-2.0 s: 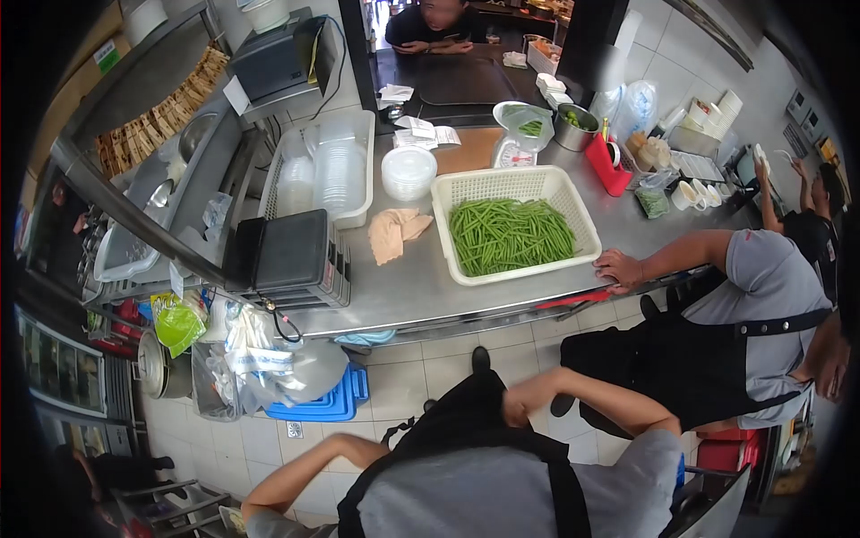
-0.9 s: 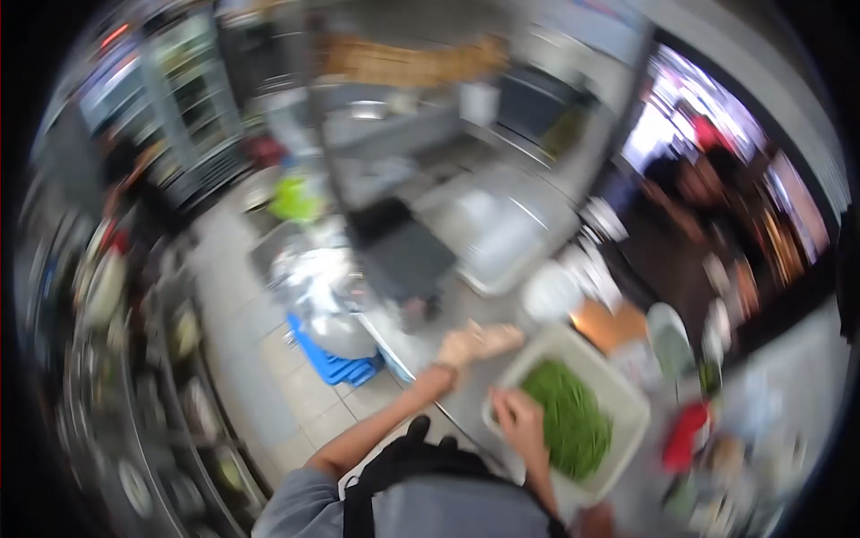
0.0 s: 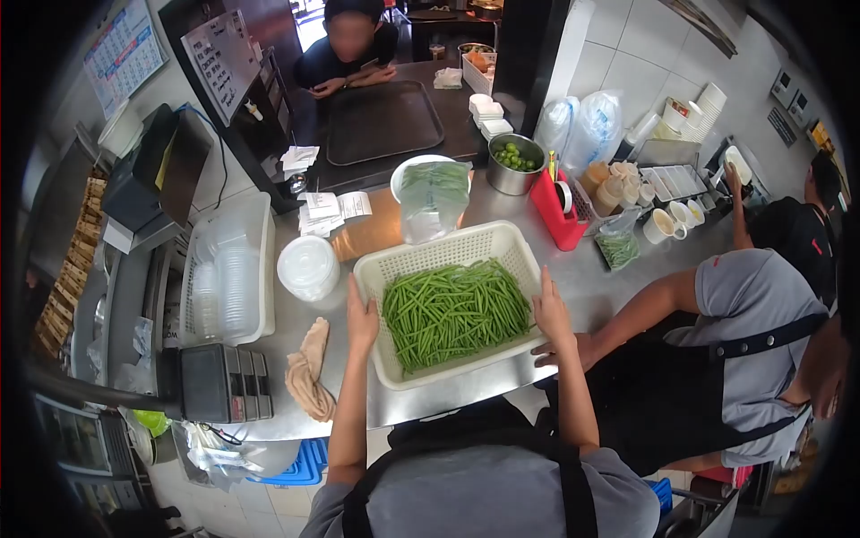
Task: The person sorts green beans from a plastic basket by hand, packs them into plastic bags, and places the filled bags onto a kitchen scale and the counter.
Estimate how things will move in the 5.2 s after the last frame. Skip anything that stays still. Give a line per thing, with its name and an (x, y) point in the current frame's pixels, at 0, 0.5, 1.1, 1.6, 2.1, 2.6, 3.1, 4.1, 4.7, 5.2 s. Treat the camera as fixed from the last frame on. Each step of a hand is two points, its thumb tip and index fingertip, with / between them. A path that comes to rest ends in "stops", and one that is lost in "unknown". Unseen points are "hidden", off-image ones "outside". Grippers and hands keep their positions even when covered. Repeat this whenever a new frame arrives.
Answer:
white plastic basket of green beans: (453, 304) (455, 323) (446, 319) stops
clear plastic bag of green beans: (434, 195) (430, 202) (621, 180) (645, 235) (659, 228) (659, 228) (659, 228) (659, 228) (659, 228) hidden
left hand: (371, 301)/(349, 276) (370, 330)/(347, 303) (371, 332)/(348, 306) (372, 333)/(348, 307) (373, 333)/(348, 309) stops
right hand: (534, 299)/(549, 266) (438, 212)/(427, 171) (647, 152)/(629, 145) (661, 220)/(663, 214) (559, 110)/(546, 100) (540, 98)/(535, 92) (510, 162)/(513, 157) (466, 240)/(468, 238) (653, 391)/(605, 413) (525, 386)/(493, 384)

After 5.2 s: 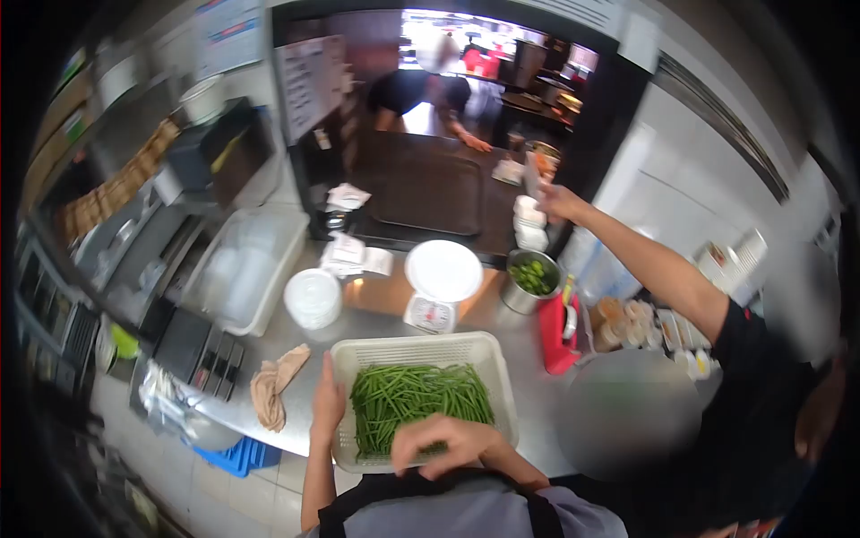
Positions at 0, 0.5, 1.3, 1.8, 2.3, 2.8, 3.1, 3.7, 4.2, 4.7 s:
right hand: (428, 484)/(405, 470) (388, 376)/(381, 363) (390, 380)/(385, 366) unknown

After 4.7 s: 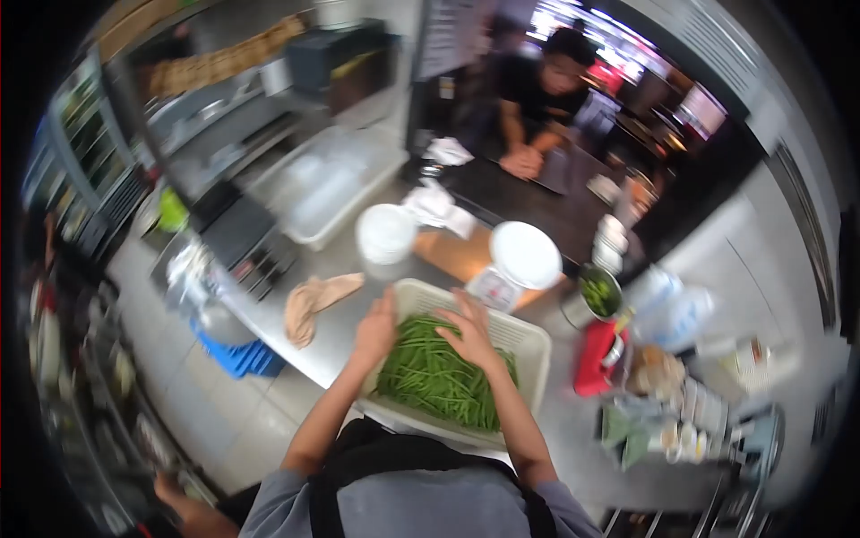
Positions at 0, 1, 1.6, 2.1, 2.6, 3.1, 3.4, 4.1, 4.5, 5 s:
clear plastic bag: hidden hidden (659, 302) (699, 275) (627, 273) (497, 330) (475, 334) (467, 338) (471, 354) (456, 361)
large bunch of green beans: hidden hidden hidden hidden hidden hidden hidden (512, 391) (520, 400) (517, 371)
left hand: (391, 320)/(387, 286) (417, 319)/(418, 286) (418, 319)/(419, 286) (418, 319)/(419, 286) (472, 359)/(501, 337) (462, 331)/(472, 312) (448, 339)/(453, 324) (436, 359)/(460, 347) (444, 392)/(461, 368) (477, 352)/(496, 354)
right hand: (442, 331)/(440, 312) (659, 266)/(660, 262) (680, 264)/(678, 267) (730, 250)/(730, 246) (670, 272)/(672, 264) (528, 363)/(553, 349) (491, 401)/(530, 379) (492, 401)/(507, 384) (512, 395)/(521, 382) (514, 362)/(532, 354)

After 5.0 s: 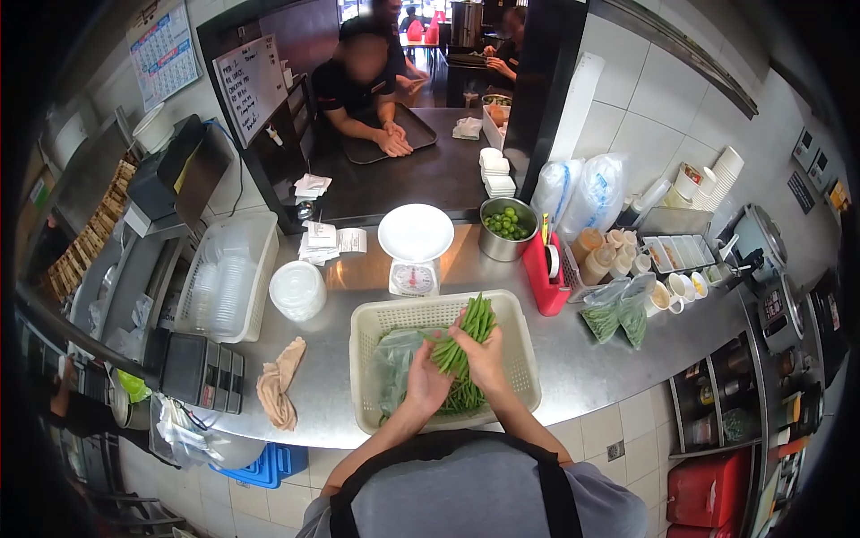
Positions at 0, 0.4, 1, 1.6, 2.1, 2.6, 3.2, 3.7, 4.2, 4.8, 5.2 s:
clear plastic bag: (399, 363) (399, 363) (399, 363) (399, 363) (399, 363) (399, 363) (399, 363) (399, 363) (407, 362) (428, 348) (436, 353)
large bunch of green beans: (465, 335) (467, 338) (462, 338) (464, 332) (465, 328) (456, 330) (460, 331) (521, 333) (501, 345) (459, 343) (485, 348)
left hand: (420, 341)/(441, 332) (430, 346)/(444, 338) (429, 347)/(441, 337) (422, 340)/(442, 330) (417, 341)/(437, 328) (406, 328)/(429, 312) (420, 323)/(438, 313) (376, 348)/(376, 331) (373, 391)/(371, 391) (433, 346)/(432, 351) (425, 370)/(422, 355)
right hand: (454, 330)/(465, 314) (455, 334)/(466, 318) (446, 339)/(452, 317) (449, 323)/(466, 305) (450, 317)/(459, 307) (443, 319)/(455, 307) (438, 327)/(451, 307) (518, 318)/(521, 311) (491, 337)/(496, 326) (446, 357)/(464, 333) (468, 351)/(472, 338)

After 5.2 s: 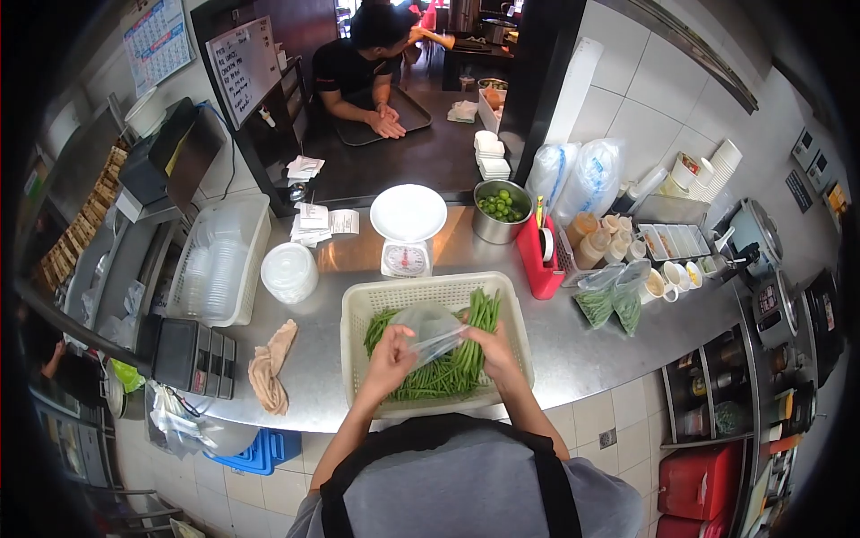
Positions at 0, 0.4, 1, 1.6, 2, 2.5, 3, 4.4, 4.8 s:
clear plastic bag: (427, 334) (414, 341) (424, 336) (417, 339) (425, 337) (428, 326) (423, 326) (449, 316) (425, 178)
large bunch of green beans: (477, 330) (479, 333) (460, 327) (460, 327) (460, 327) (474, 317) (445, 313) (440, 335) (410, 211)
left hand: (416, 351)/(413, 336) (371, 326)/(370, 310) (403, 331)/(413, 321) (390, 324)/(400, 319) (405, 330)/(409, 328) (396, 327)/(407, 303) (426, 334)/(431, 305) (435, 314)/(465, 270) (403, 189)/(422, 143)
right hand: (460, 333)/(464, 319) (462, 335)/(469, 325) (455, 381)/(440, 355) (455, 377)/(441, 372) (455, 381)/(440, 375) (464, 345)/(451, 317) (426, 316)/(441, 302) (466, 327)/(465, 307) (530, 292)/(534, 268)

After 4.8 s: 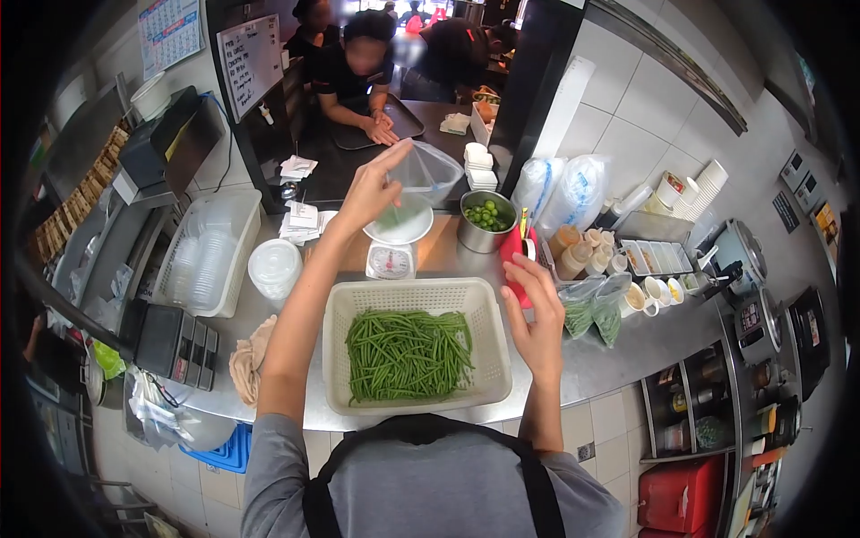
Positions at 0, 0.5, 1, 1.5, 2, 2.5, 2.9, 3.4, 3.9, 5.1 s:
clear plastic bag: (414, 182) (403, 211) stops
small bunch of green beans: hidden hidden hidden (420, 329) (422, 308) (422, 326) (447, 320) (426, 333) (457, 313) (432, 339)
left hand: (393, 188)/(414, 146) (414, 287)/(416, 274) (413, 356)/(405, 318) (404, 343)/(409, 321) (422, 326)/(423, 300) (427, 342)/(428, 312) (424, 348)/(433, 347) (409, 316)/(414, 315) (413, 328)/(420, 329) (431, 317)/(430, 312)
right hand: (508, 289)/(513, 267) (449, 332)/(457, 315) (425, 351)/(436, 327) (448, 314)/(449, 305) (426, 322)/(416, 294) (419, 312)/(407, 323) (472, 286)/(462, 300) (400, 344)/(410, 326) (445, 300)/(444, 308) (436, 316)/(420, 316)

